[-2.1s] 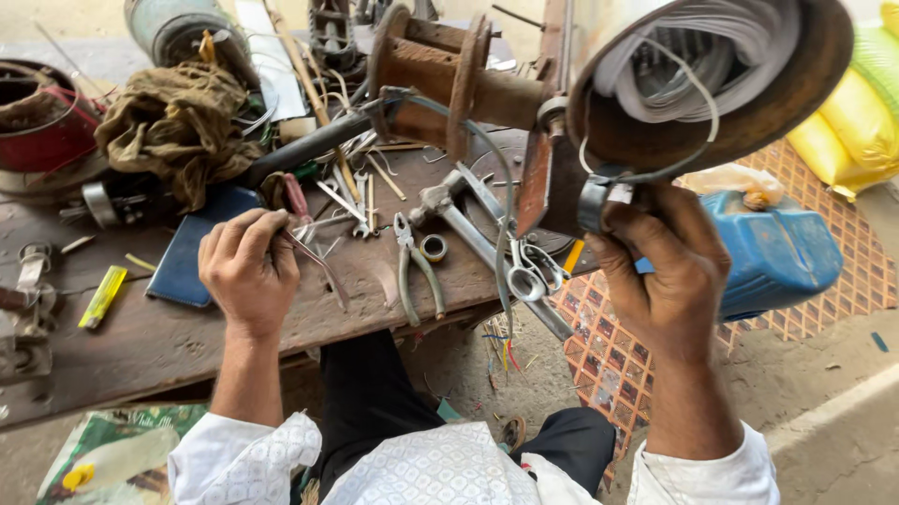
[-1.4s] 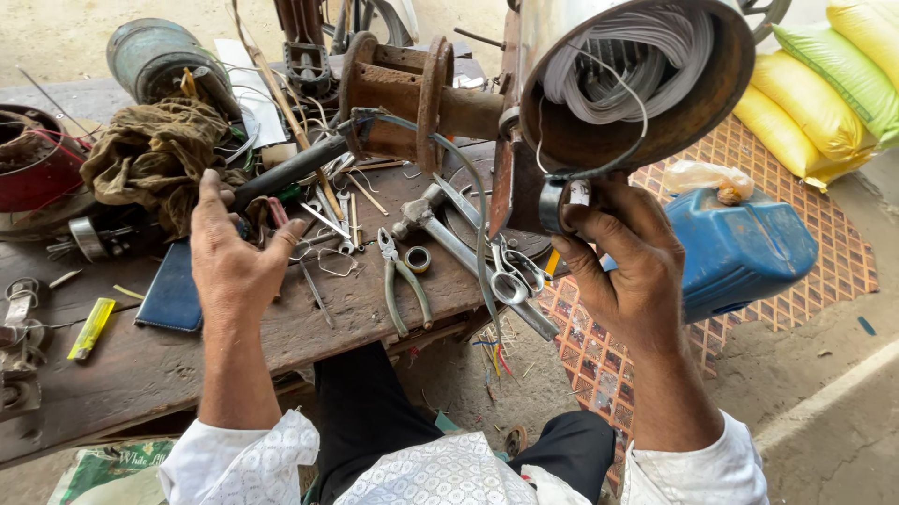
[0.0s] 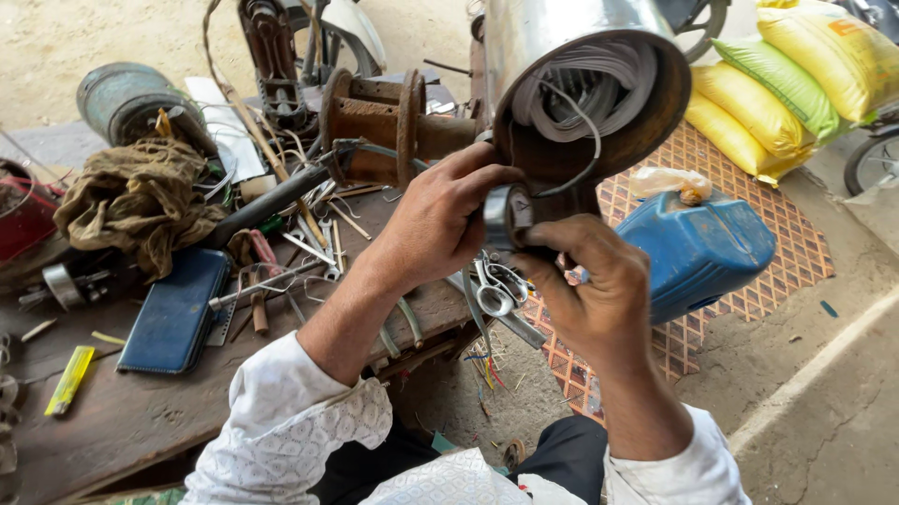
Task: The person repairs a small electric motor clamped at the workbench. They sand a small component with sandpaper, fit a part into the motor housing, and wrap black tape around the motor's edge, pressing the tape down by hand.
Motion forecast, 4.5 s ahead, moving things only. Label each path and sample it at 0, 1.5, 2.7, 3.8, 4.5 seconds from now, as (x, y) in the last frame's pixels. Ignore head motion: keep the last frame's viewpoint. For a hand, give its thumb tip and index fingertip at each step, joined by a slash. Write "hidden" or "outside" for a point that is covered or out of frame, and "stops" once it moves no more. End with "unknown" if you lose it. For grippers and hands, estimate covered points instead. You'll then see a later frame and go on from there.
black tape roll: (508, 217) (559, 234) (507, 219) (549, 248) (564, 189)
white motor lead wire: (562, 187) (571, 200) (543, 201) (565, 205) (555, 160)
left hand: (490, 217)/(517, 175) (523, 218)/(526, 198) (485, 234)/(504, 214) (521, 240)/(523, 209) (511, 232)/(509, 214)
right hand: (514, 256)/(534, 236) (561, 224)/(576, 187) (512, 260)/(544, 182) (555, 240)/(556, 203) (525, 180)/(577, 158)

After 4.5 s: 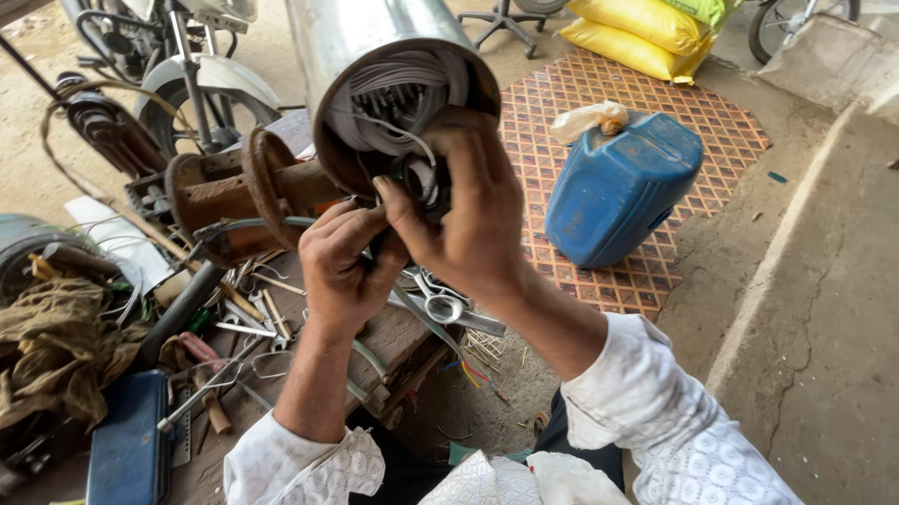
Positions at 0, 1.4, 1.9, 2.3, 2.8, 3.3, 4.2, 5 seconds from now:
black tape roll: (424, 180) (361, 198) (387, 235) (405, 260) (401, 242) (451, 200) (466, 254) (422, 193)
white motor lead wire: (419, 151) hidden hidden hidden (429, 199) (442, 184) (438, 220) (417, 167)
left hand: (406, 235)/(399, 218) (394, 235)/(376, 205) unknown
right hand: (383, 185)/(421, 147) (373, 263)/(390, 181) (374, 239)/(367, 204) (399, 245)/(393, 223) (436, 276)/(438, 211) (415, 193)/(435, 178) (459, 235)/(442, 227) (396, 190)/(416, 158)

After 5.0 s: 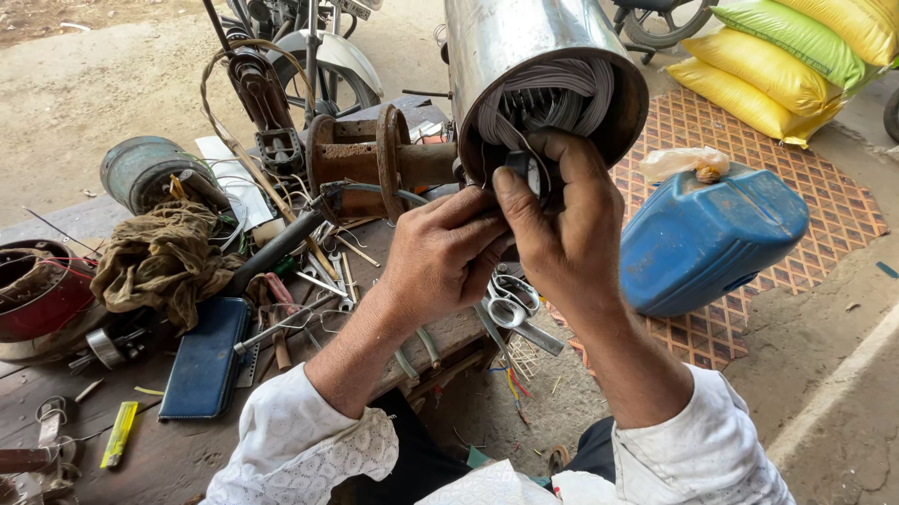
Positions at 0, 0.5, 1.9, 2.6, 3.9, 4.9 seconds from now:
black tape roll: (527, 177) (530, 228) (539, 177) (552, 252) (547, 242) (544, 190)
white motor lead wire: (525, 151) (512, 216) (534, 169) (532, 212) (529, 218) (529, 180)
left hand: (500, 249)/(518, 221) (485, 240)/(491, 220) (509, 241)/(522, 214) (502, 234)/(514, 208) (519, 239)/(523, 220) (514, 242)/(522, 220)
right hand: (504, 167)/(530, 141) (521, 215)/(503, 196) (510, 159)/(529, 152) (542, 218)/(529, 218) (542, 222)/(524, 209) (510, 183)/(524, 170)

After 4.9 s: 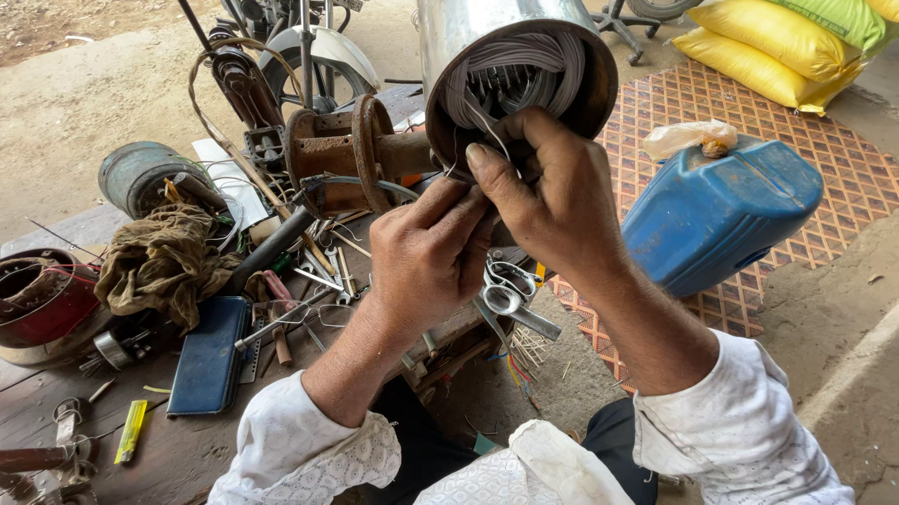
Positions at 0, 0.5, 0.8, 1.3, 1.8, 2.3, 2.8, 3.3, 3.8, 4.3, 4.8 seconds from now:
black tape roll: (517, 163) (515, 209) (524, 213) (470, 178) (526, 196) (530, 210) (470, 169) (533, 172) (524, 209) (481, 149) (499, 163)
white motor lead wire: (499, 151) (488, 190) (493, 186) (500, 167) (495, 195) (490, 184) (483, 137) (465, 179) (483, 197) (471, 194) (461, 170)
left hand: (489, 219)/(494, 194) (473, 212)/(483, 199) (480, 211)/(484, 191) (491, 219)/(493, 195) (481, 220)/(483, 202) (476, 211)/(478, 185) (487, 218)/(486, 195) (492, 216)/(493, 196) (478, 220)/(477, 193) (469, 203)/(461, 179) (451, 183)/(446, 174)
right hand: (479, 157)/(497, 143) (513, 192)/(492, 180) (514, 192)/(496, 184) (495, 196)/(491, 155) (512, 178)/(502, 172) (522, 177)/(500, 177) (507, 167)/(492, 166) (482, 174)/(503, 181) (543, 241)/(530, 204) (526, 183)/(475, 119) (490, 172)/(469, 141)

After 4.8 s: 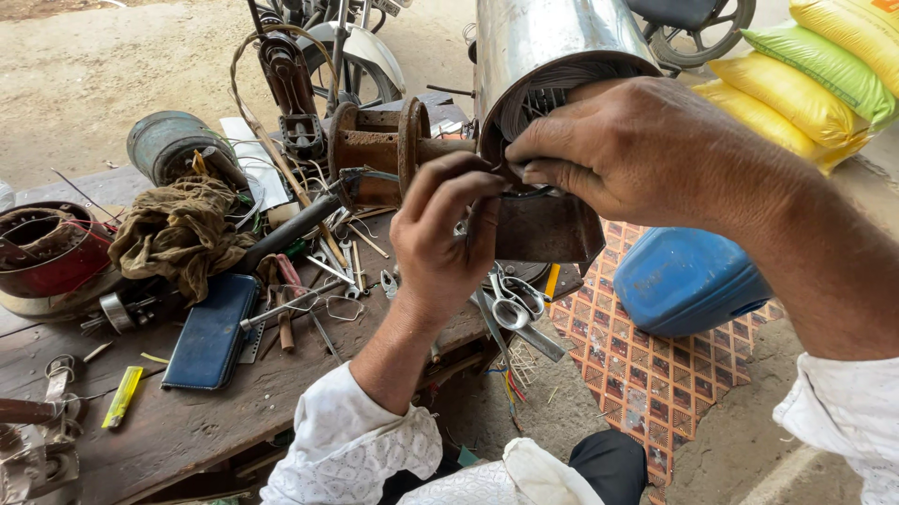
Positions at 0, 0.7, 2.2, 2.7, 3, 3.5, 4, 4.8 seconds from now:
black tape roll: (547, 177) (564, 196) (534, 156) (535, 143) (523, 160) (554, 220) (546, 236) (526, 174)
white motor lead wire: (506, 180) (510, 185) (493, 190) (504, 180) (504, 192) (513, 199) (505, 202) (486, 190)
left hand: (493, 191)/(492, 182) (539, 202)/(517, 175) (515, 207)/(505, 191) (539, 225)/(512, 158) (545, 204)/(529, 178) (533, 219)/(515, 195) (542, 227)/(537, 207) (510, 192)/(512, 192)
right hand: (534, 186)/(518, 153) (568, 180)/(543, 156) (541, 205)/(547, 149) (542, 180)/(563, 118) (538, 191)/(556, 141) (558, 200)/(545, 183) (548, 204)/(534, 188) (545, 210)/(544, 175)

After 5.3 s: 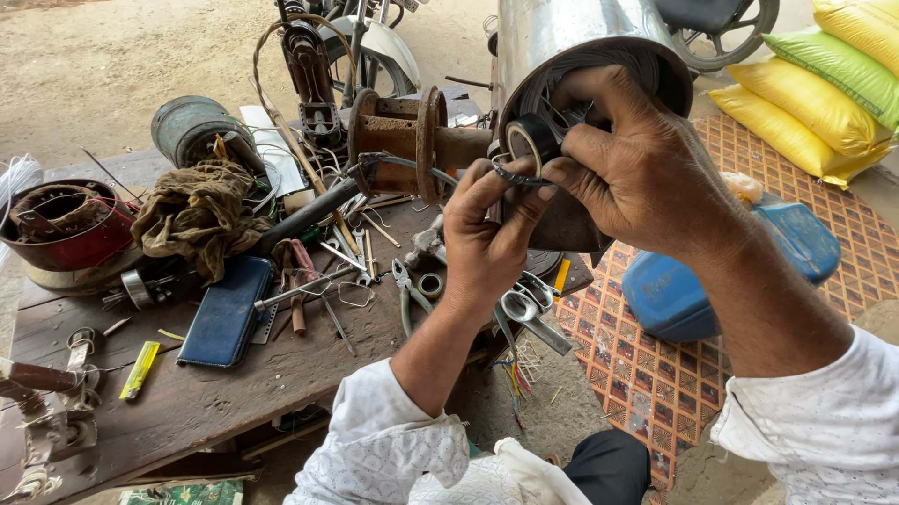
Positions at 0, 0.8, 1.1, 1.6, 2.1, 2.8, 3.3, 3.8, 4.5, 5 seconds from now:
black tape roll: (532, 146) (553, 224) (552, 230) (552, 210) (539, 145) (548, 172) (556, 219) (553, 231) (555, 160) (557, 143)
white motor lead wire: (518, 178) (521, 192) (519, 195) (524, 183) (522, 182) (531, 194) (534, 192) (531, 194) (537, 186) (542, 181)
left hand: (551, 193)/(535, 161) (553, 216)/(541, 181) (550, 219)/(549, 210) (515, 181)/(528, 219) (532, 201)/(526, 168) (567, 221)/(552, 196) (543, 225)/(529, 204) (553, 218)/(553, 212) (522, 172)/(546, 186) (563, 218)/(542, 167)
right hand: (545, 175)/(568, 152) (567, 198)/(553, 180) (565, 199)/(548, 181) (563, 216)/(566, 179) (551, 182)/(564, 163) (552, 182)/(576, 167) (576, 201)/(561, 178) (571, 197)/(559, 180) (558, 202)/(572, 175) (545, 169)/(596, 168)

